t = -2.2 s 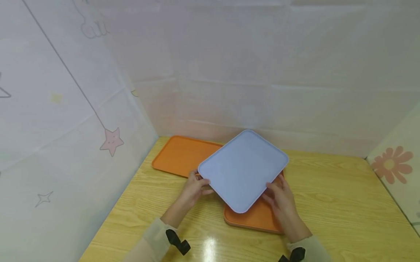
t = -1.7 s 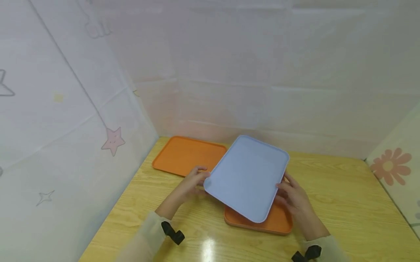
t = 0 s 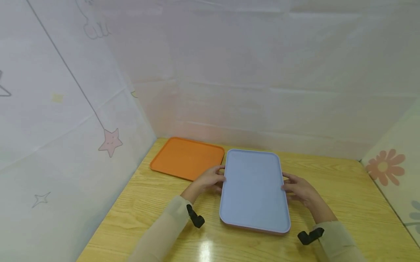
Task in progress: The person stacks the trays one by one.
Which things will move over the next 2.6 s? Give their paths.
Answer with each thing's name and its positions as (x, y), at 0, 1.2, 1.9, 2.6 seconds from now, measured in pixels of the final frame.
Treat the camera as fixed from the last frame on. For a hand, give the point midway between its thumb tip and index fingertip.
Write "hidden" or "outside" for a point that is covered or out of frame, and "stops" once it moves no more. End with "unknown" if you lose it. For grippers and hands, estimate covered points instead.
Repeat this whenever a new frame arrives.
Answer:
left hand: (221, 173) (215, 171) (182, 157) unknown

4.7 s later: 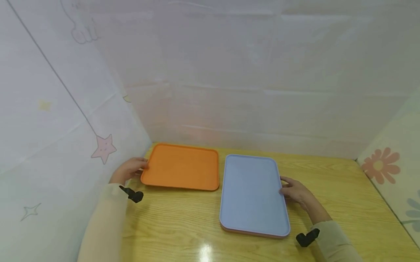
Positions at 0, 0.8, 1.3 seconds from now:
left hand: (144, 165) (135, 168) unknown

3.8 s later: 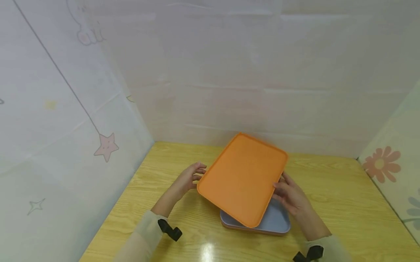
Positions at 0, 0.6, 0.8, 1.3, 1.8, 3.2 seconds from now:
orange tray: (245, 178) (243, 190) (244, 190) (249, 188) (252, 188) hidden
left hand: (200, 165) (211, 172) (211, 173) (216, 173) (219, 173) unknown

